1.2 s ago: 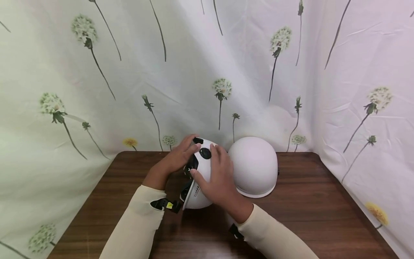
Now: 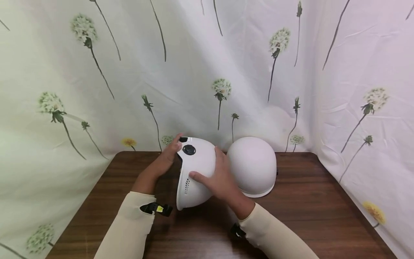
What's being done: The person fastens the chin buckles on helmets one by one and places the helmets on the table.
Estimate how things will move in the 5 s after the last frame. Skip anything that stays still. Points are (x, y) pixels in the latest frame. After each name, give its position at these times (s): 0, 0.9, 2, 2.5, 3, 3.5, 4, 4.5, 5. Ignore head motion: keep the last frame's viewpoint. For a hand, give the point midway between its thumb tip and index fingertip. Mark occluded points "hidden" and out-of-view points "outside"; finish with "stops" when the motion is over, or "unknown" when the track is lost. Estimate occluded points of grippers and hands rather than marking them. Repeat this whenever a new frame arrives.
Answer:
white helmet: (197, 173) (191, 174) (194, 171) (191, 170) (189, 171) (191, 171) (191, 171) (192, 171) (192, 175)
left hand: (176, 139) (165, 141) (168, 154) (167, 155) (163, 158) (171, 157) (173, 161) stops
right hand: (195, 158) (194, 160) (188, 161) (191, 165) (187, 169) (184, 170) (176, 174) (175, 175) (172, 174)

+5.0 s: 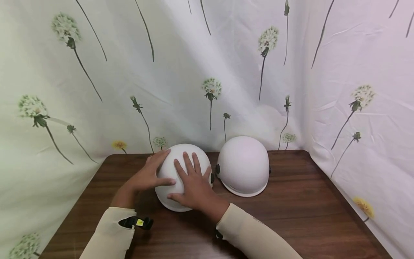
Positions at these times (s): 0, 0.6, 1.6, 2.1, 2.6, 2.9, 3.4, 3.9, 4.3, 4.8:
left hand: (164, 163) (167, 162) (166, 159) (174, 156) (194, 156) (202, 157) (220, 162) (230, 166) (234, 169) (235, 169)
right hand: (164, 176) (166, 173) (167, 171) (185, 167) (205, 164) (215, 163) (232, 160) (245, 155) (254, 152) (256, 153)

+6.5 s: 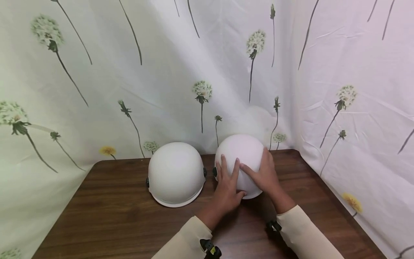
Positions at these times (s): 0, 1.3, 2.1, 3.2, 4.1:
left hand: (234, 176) (225, 175) (224, 176) (234, 144) (225, 155)
right hand: (244, 154) (236, 157) (247, 157) (242, 159) (238, 159)

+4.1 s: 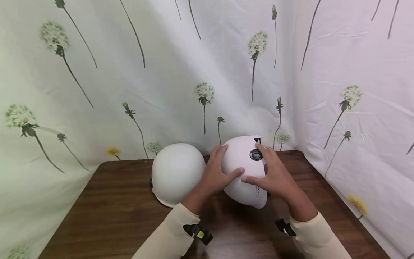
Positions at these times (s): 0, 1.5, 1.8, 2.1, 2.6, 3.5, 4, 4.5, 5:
white helmet: (243, 170) (242, 181) (243, 182) (240, 181) (237, 182) stops
left hand: (227, 156) (219, 167) (214, 168) (212, 165) (231, 170) (222, 158) (218, 151) stops
right hand: (240, 160) (234, 164) (237, 166) (235, 167) (232, 167) (263, 154) (260, 164) (263, 165) (259, 172)

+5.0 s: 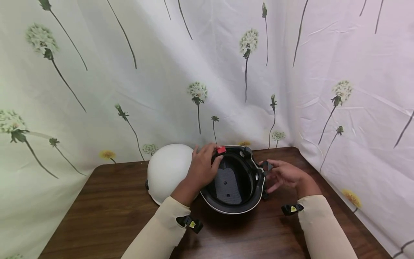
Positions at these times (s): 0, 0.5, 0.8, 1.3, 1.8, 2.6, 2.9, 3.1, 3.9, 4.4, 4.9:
right hand: (255, 169) (258, 170) (260, 169) (259, 163) (259, 155) (255, 151) (256, 149) (255, 149) (244, 156) (237, 156) (228, 155)

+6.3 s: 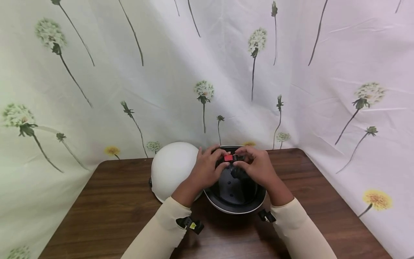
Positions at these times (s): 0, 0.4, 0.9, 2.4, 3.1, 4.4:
white helmet: (235, 180) (236, 180) (235, 180) (236, 180) (246, 178) (258, 173)
left hand: (220, 160) (219, 158) (217, 157) (208, 168) (216, 166) unknown
right hand: (226, 159) (228, 159) (231, 158) (246, 166) (256, 160) (261, 148)

